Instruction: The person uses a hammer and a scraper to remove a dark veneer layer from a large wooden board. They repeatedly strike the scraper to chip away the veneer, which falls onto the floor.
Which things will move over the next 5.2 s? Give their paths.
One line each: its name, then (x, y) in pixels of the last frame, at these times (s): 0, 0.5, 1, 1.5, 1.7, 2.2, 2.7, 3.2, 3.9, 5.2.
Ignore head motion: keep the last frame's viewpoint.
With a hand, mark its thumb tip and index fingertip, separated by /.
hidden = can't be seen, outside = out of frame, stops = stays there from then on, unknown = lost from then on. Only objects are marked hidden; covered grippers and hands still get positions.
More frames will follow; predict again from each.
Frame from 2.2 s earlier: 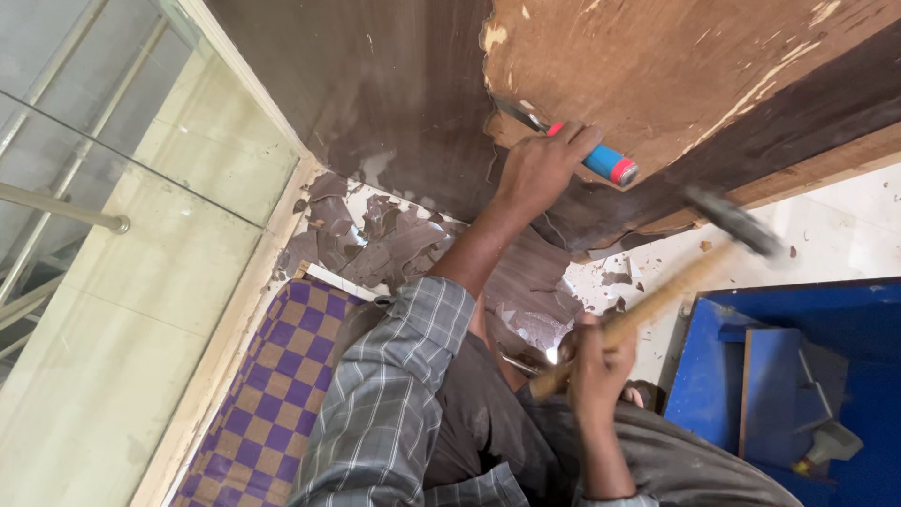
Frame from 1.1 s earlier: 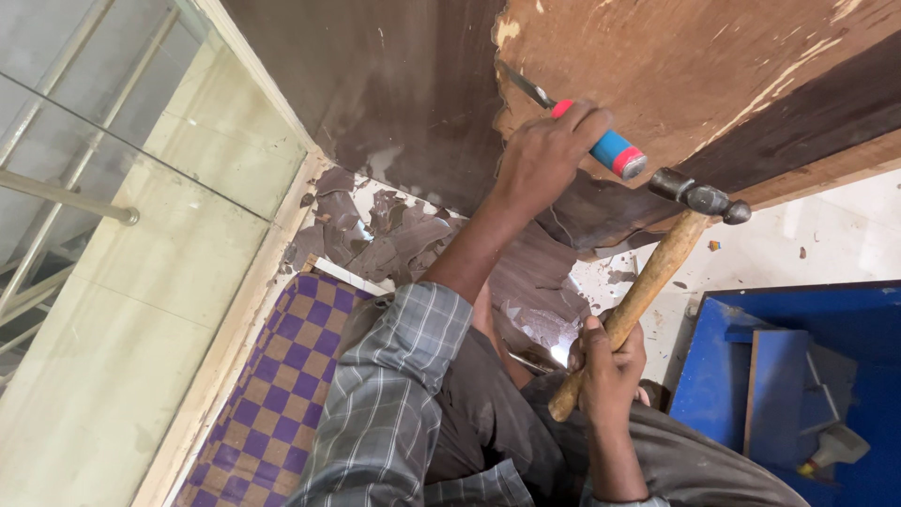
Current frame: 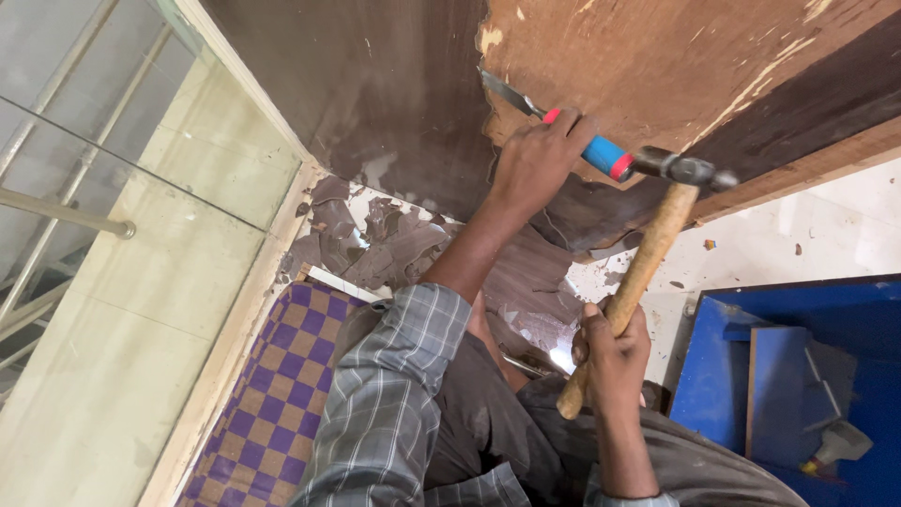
wooden-handled ball-peen hammer: (653, 246) (665, 269) (702, 282) (683, 280) (661, 260) (622, 260) (642, 268) (631, 270) (648, 271) (686, 282)
scraper with blue and red handle: (560, 124) (557, 122) (559, 124) (556, 122) (549, 120) (516, 130) (557, 134) (554, 131) stops
left hand: (574, 140)/(581, 127) (571, 138)/(579, 123) (571, 139)/(581, 121) (570, 135)/(580, 117) (564, 133)/(575, 117) (527, 144)/(514, 116) (565, 151)/(583, 126) (563, 155)/(581, 129) (575, 150)/(591, 119) (575, 154)/(588, 124)
right hand: (590, 308)/(602, 313) (598, 312)/(607, 315) (613, 310)/(621, 319) (602, 302)/(610, 311) (603, 301)/(614, 310) (575, 311)/(587, 312) (590, 313)/(601, 318) (580, 315)/(589, 320) (584, 311)/(599, 312) (606, 321)/(615, 327)

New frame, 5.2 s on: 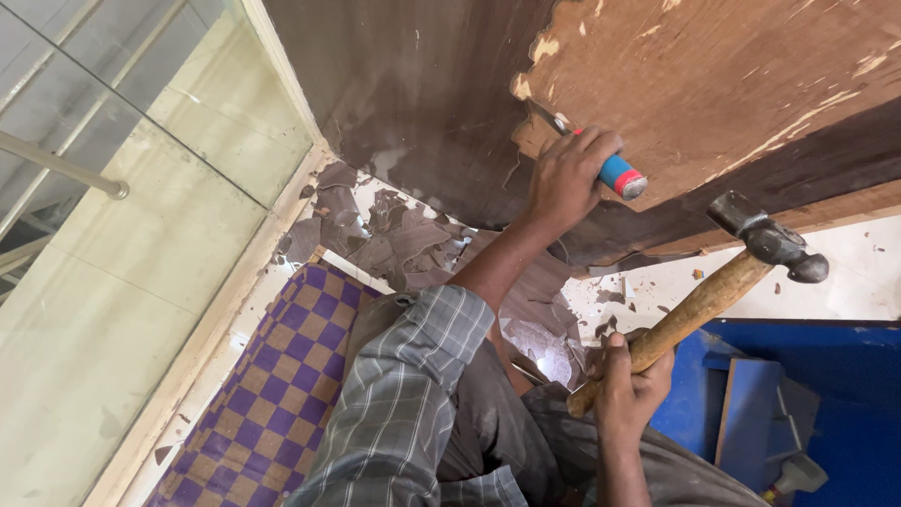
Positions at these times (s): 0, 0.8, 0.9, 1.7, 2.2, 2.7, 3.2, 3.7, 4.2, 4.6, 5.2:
wooden-handled ball-peen hammer: (700, 304) (705, 327) (678, 325) (673, 296) (683, 328) (663, 328) (652, 281) (673, 284) (671, 286) (668, 282) (644, 286)
scraper with blue and red handle: (586, 144) (580, 139) (582, 139) (582, 147) (582, 146) (583, 144) (591, 146) (591, 142) (583, 145) (577, 145) (430, 117)
left hand: (598, 172)/(616, 144) (594, 168)/(611, 142) (593, 167)/(609, 144) (599, 181)/(609, 153) (600, 178)/(608, 155) (597, 171)/(612, 147) (606, 162)/(624, 141) (603, 158)/(624, 134) (596, 157)/(609, 141) (589, 158)/(598, 143) (445, 104)/(419, 92)
right hand: (619, 336)/(626, 342) (612, 332)/(617, 340) (598, 323)/(600, 331) (605, 333)/(617, 335) (603, 335)/(616, 341) (597, 328)/(602, 341) (597, 322)/(606, 325) (614, 319)/(626, 324) (612, 319)/(622, 324) (609, 314)/(619, 321) (596, 320)/(605, 323)

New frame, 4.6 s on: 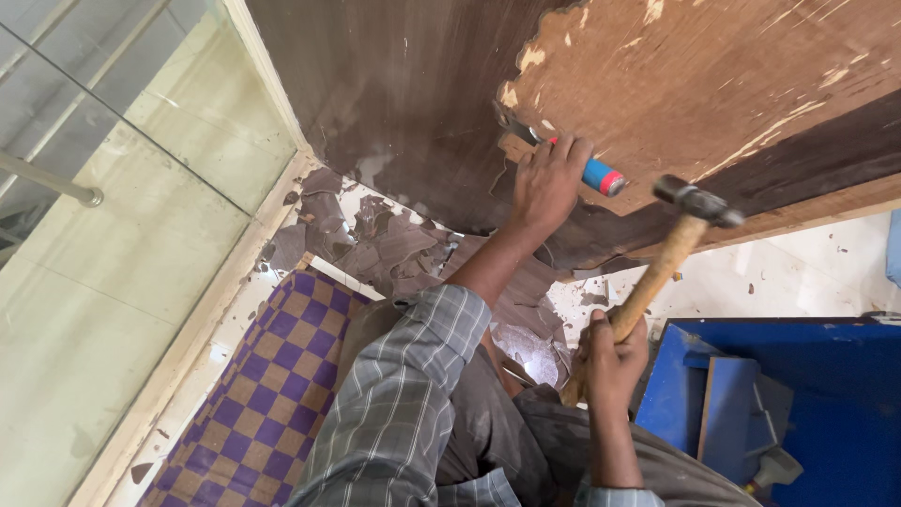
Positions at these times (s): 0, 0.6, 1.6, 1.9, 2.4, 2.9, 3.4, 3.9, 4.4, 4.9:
wooden-handled ball-peen hammer: (653, 279) (630, 284) (637, 291) (637, 291) (649, 321) (624, 280) (626, 270) (634, 280) (614, 278) (598, 284)
scraper with blue and red handle: (563, 149) (419, 123) (563, 153) (565, 154) (565, 152) (563, 148) (553, 146) (553, 152) (450, 141) (398, 210)
left hand: (574, 162)/(582, 147) (433, 111)/(408, 99) (576, 183)/(586, 155) (577, 182)/(588, 156) (580, 180)/(590, 155) (579, 172)/(591, 147) (567, 161)/(581, 133) (567, 175)/(572, 146) (465, 132)/(452, 126) (429, 184)/(412, 184)
right hand: (598, 312)/(608, 318) (585, 319)/(594, 322) (589, 322)/(597, 327) (588, 322)/(597, 326) (587, 326)/(598, 334) (580, 319)/(590, 322) (587, 315)/(594, 320) (587, 319)/(595, 322) (571, 319)/(581, 323) (562, 318)/(568, 326)

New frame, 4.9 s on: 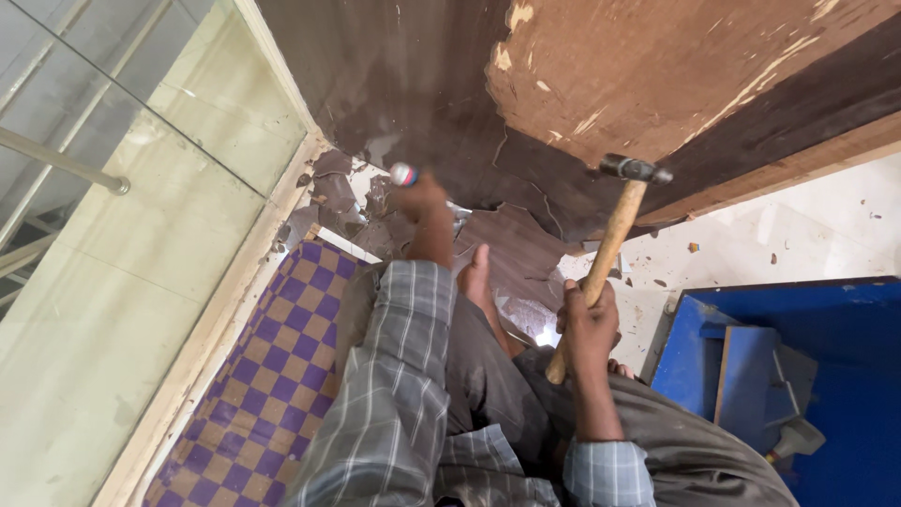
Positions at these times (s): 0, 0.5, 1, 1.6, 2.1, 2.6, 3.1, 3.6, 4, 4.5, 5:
wooden-handled ball-peen hammer: (608, 248) (620, 250) (637, 254) (642, 251) (658, 251) (654, 264) (647, 249) (651, 251) (657, 249) (665, 248) (672, 257)
scraper with blue and red handle: (410, 180) (527, 149) (566, 136) (572, 128) (570, 123) (573, 122) (568, 125) (589, 115) stops
left hand: (440, 154)/(423, 154) (550, 159)/(544, 144) (567, 152)/(579, 131) (573, 142)/(586, 120) (570, 140)/(586, 112) (571, 140)/(591, 114) (569, 139)/(585, 118) (595, 126)/(607, 114) stops
right hand: (571, 282)/(577, 290) (579, 285)/(585, 290) (591, 287)/(599, 293) (595, 287)/(603, 291) (606, 288)/(614, 292) (589, 284)/(602, 289) (595, 285)/(605, 289) (598, 286)/(607, 288) (602, 285)/(612, 290) (605, 286)/(615, 290) (609, 288)/(618, 292)

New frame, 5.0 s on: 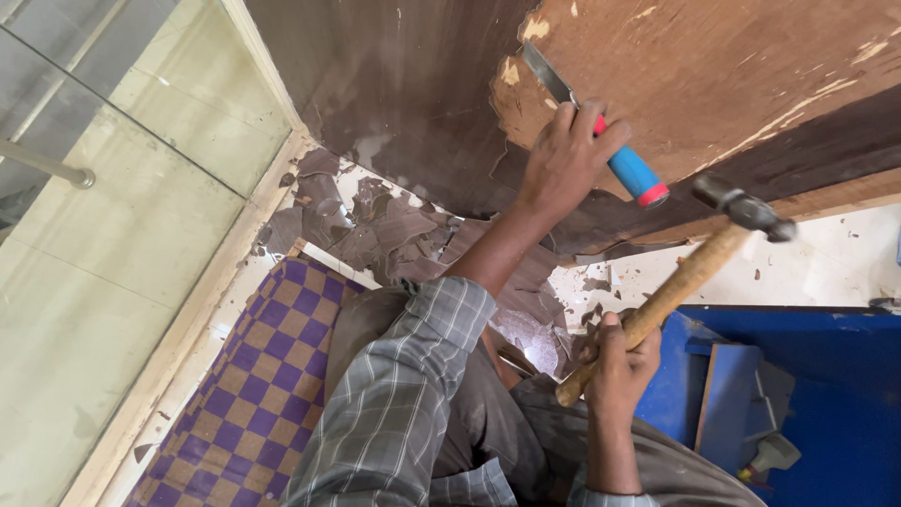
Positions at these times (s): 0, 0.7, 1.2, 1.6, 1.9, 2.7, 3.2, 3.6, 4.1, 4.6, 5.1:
wooden-handled ball-peen hammer: (677, 286) (672, 296) (681, 308) (636, 281) (630, 279) (701, 305) (668, 282) (661, 283) (681, 294) (630, 276) (614, 295)
scraper with blue and red handle: (597, 127) (597, 123) (594, 121) (576, 119) (577, 115) (571, 112) (563, 117) (583, 130) (579, 128) (519, 116) (592, 164)
left hand: (598, 141)/(617, 129) (597, 138)/(614, 126) (591, 132)/(610, 118) (583, 136)/(602, 115) (582, 132)/(599, 111) (578, 128)/(590, 109) (571, 131)/(585, 112) (582, 140)/(607, 116) (577, 136)/(599, 113) (525, 127)/(533, 102) (595, 176)/(616, 157)
right hand: (611, 316)/(620, 320) (597, 314)/(605, 316) (598, 320)/(606, 328) (582, 318)/(588, 320) (572, 319)/(583, 324) (617, 322)/(621, 330) (603, 316)/(612, 321) (599, 317)/(607, 321) (611, 321)/(620, 330) (572, 318)/(581, 323) (577, 310)/(573, 322)

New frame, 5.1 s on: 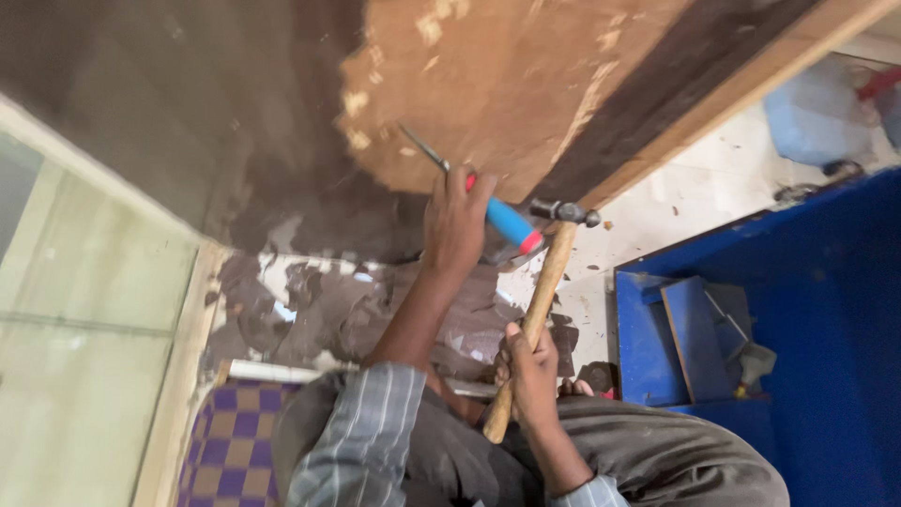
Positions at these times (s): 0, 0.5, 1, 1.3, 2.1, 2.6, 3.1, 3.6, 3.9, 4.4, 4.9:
wooden-handled ball-peen hammer: (542, 300) (554, 293) (533, 316) (498, 337) (486, 342) (486, 337) (581, 306) (676, 253) (589, 271) (537, 301) (549, 287)
scraper with blue and red handle: (473, 190) (526, 242) (503, 245) (512, 249) (503, 240) (502, 245) (507, 229) (533, 230) (530, 231) (531, 235) (541, 236)
left hand: (481, 199)/(492, 177) (546, 249)/(549, 236) (533, 256)/(516, 248) (538, 260)/(528, 248) (516, 243)/(508, 228) (529, 259)/(502, 235) (517, 238)/(510, 223) (534, 241)/(523, 222) (530, 242)/(520, 226) (533, 242)/(524, 234) (548, 238)/(539, 228)
right hand: (513, 327)/(515, 338) (527, 314)/(525, 313) (512, 316)/(512, 321) (485, 324)/(485, 329) (472, 333)/(468, 343) (469, 335)/(468, 342) (562, 312)/(563, 318) (664, 322)/(671, 317) (613, 334)/(621, 320) (570, 329)/(575, 308) (582, 315)/(588, 292)

